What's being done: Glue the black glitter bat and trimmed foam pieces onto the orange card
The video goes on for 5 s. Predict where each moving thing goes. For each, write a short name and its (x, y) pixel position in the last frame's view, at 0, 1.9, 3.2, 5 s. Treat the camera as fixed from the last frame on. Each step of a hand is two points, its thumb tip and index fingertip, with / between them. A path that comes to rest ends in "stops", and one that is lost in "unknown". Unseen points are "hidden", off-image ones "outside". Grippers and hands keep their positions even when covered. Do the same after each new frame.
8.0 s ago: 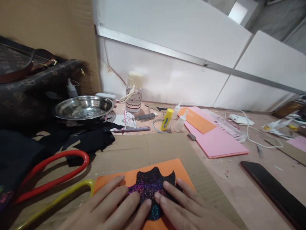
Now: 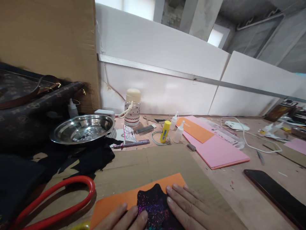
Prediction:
right hand: (181, 215)/(166, 202) outside/(160, 217) outside/(166, 214) outside

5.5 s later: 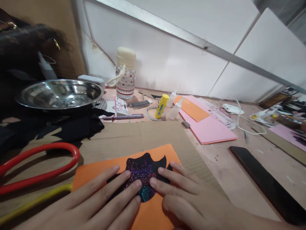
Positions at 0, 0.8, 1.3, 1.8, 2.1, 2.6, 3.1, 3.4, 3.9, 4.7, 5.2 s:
right hand: (163, 223)/(164, 209) (175, 163)/(168, 145) (169, 180)/(158, 155) (170, 174)/(164, 160) (169, 165)/(163, 147) (166, 155)/(165, 142) (170, 156)/(165, 140) (165, 175)/(161, 139) (146, 213)/(140, 155) (156, 185)/(152, 146) (158, 195)/(150, 152)

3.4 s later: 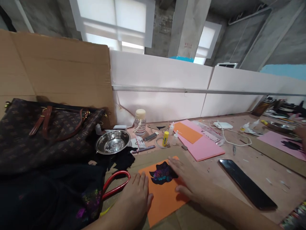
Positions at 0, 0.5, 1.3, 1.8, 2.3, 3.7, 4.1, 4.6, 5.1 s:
left hand: (150, 193)/(149, 179) (148, 194)/(147, 180) (171, 214)/(161, 181) (171, 214)/(162, 181) (171, 214)/(162, 181) (164, 193)/(154, 169) (167, 192)/(154, 169) (163, 194)/(153, 170) (165, 194)/(154, 170)
right hand: (175, 185)/(169, 162) (168, 206)/(158, 174) (171, 193)/(165, 167) (173, 199)/(164, 171) (171, 208)/(162, 174) (168, 193)/(161, 166) (173, 184)/(165, 165) (169, 197)/(162, 169) (174, 178)/(171, 159)

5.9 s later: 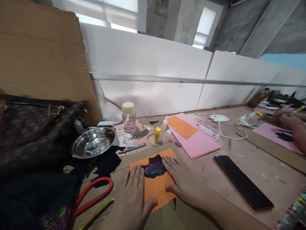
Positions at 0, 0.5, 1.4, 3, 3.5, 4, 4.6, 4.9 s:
orange card with black glitter bat: (156, 178) (156, 178) (169, 175) (164, 179) stops
black fabric scraps: (103, 164) (103, 164) (103, 164) hidden (105, 158) (106, 159) (96, 160) (96, 171)
left hand: (155, 198)/(143, 171) (156, 203)/(145, 172) (122, 170)/(122, 163) unknown
right hand: (166, 184)/(160, 160) (161, 206)/(153, 173) (169, 176)/(163, 167) (126, 141)/(127, 136) (121, 144)/(120, 139) (113, 154)/(113, 152) (129, 146)/(129, 141) (132, 151)/(133, 146)

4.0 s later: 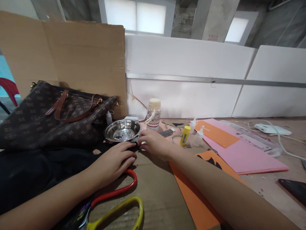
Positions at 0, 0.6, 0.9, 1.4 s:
slim purple pen: (152, 147) (152, 147) (152, 147) (153, 134)
black fabric scraps: (131, 149) (121, 148) (120, 160) (115, 163)
left hand: (133, 157)/(137, 159) (124, 156)/(120, 161) (128, 159)/(130, 154) (121, 148)/(122, 144)
right hand: (136, 147)/(136, 146) (152, 143)/(152, 138) (155, 149)/(156, 145) (155, 142)/(157, 138)

